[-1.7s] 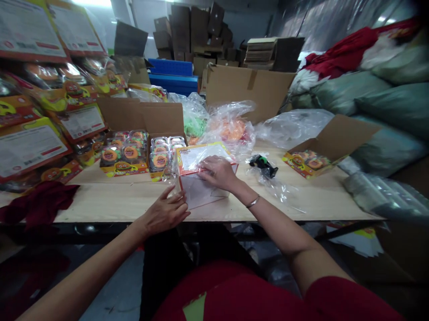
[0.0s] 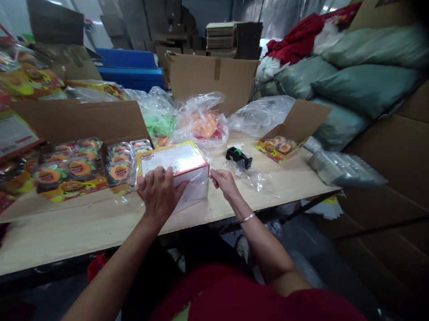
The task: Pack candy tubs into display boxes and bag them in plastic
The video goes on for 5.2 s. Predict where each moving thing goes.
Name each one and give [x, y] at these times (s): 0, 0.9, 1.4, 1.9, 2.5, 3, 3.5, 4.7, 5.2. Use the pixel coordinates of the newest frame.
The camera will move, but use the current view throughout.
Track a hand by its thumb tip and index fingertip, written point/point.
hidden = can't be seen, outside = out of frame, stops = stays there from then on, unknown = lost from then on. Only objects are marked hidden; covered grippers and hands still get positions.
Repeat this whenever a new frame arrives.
yellow-orange display box in clear plastic: [173, 176] [170, 171] [170, 172] [172, 173] [172, 179] [165, 181] [169, 180] [180, 187] [167, 190]
left hand: [191, 181]/[174, 169] [208, 174]/[197, 159] [205, 172]/[196, 159] [207, 175]/[196, 161] [172, 202]/[135, 196] [117, 205]/[117, 215] [137, 196]/[139, 203] [124, 206]/[143, 192] unknown
right hand: [212, 169]/[213, 180] [226, 174]/[226, 180] [210, 172]/[205, 163] [224, 169]/[218, 165] [196, 162]/[191, 154] [191, 163]/[187, 164] [191, 165]/[186, 164] [209, 176]/[202, 174] [212, 174]/[200, 184]

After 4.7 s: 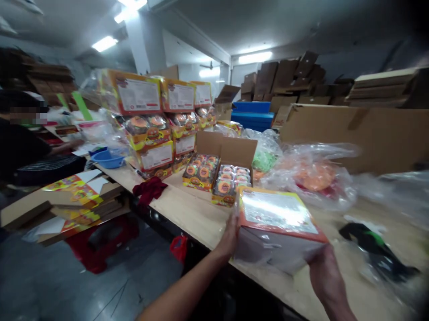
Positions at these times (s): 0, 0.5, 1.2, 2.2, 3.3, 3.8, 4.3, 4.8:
yellow-orange display box in clear plastic: [276, 228] [262, 221] [301, 249] [298, 203] [306, 206] stops
yellow-orange display box of burger candy tubs: [232, 177] [232, 177] [232, 177] [232, 177] [232, 177] [233, 181] [238, 207] [239, 208]
clear plastic bag: [382, 281] [382, 281] [382, 281] [382, 281] [261, 272] [226, 250] [226, 250] [210, 286]
right hand: [324, 241]/[307, 230] [336, 244]/[303, 241] [392, 281]/[355, 266] [335, 236]/[339, 226] [345, 231]/[340, 221] unknown

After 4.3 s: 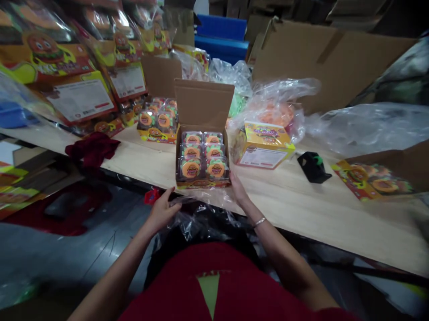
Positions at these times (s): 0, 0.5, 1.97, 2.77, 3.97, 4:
clear plastic bag: [201, 218] [180, 225] [120, 254] [134, 254] [191, 233] [193, 232]
left hand: [181, 203]/[179, 190] [162, 216]/[160, 208] [65, 178]/[54, 193] [54, 180]/[63, 195] [150, 193]/[148, 199] [156, 190]/[154, 195]
right hand: [230, 174]/[222, 170] [227, 223]/[217, 224] [208, 172]/[202, 174] [191, 175]/[188, 192] [239, 193]/[240, 200] [238, 189]/[240, 197]

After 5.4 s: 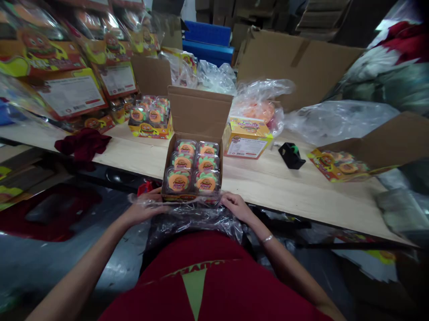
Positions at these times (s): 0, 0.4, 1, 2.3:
clear plastic bag: [194, 220] [188, 219] [192, 196] [192, 178]
right hand: [220, 199]/[219, 206] [223, 206]/[223, 209] [226, 189]/[225, 195] [228, 122]/[231, 120]

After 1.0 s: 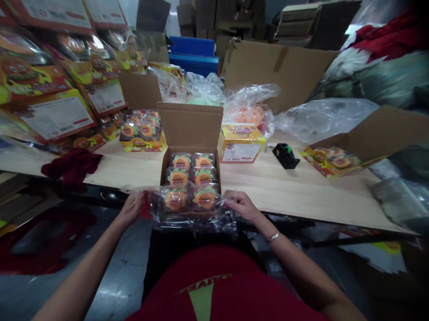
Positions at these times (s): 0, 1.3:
clear plastic bag: [191, 210] [189, 191]
left hand: [149, 189]/[153, 200] [168, 148]/[168, 155]
right hand: [225, 199]/[225, 205] [220, 131]/[223, 128]

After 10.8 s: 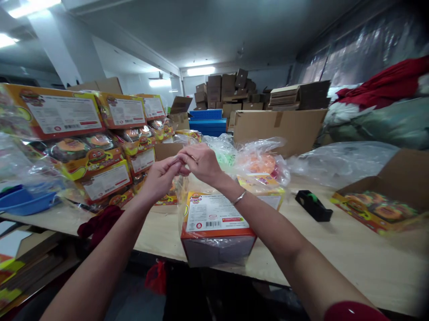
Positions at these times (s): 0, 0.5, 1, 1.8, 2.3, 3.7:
yellow-orange display box of burger candy tubs: [218, 227] [218, 227] [218, 227] [214, 223] [211, 218] [210, 218]
clear plastic bag: [214, 205] [215, 201] [213, 204] [207, 222] [204, 221] [206, 216]
left hand: [185, 165]/[187, 168] [184, 152]/[187, 159] [176, 150]/[180, 152] [164, 230]/[170, 231] [180, 271]/[189, 274] [193, 241]/[197, 244]

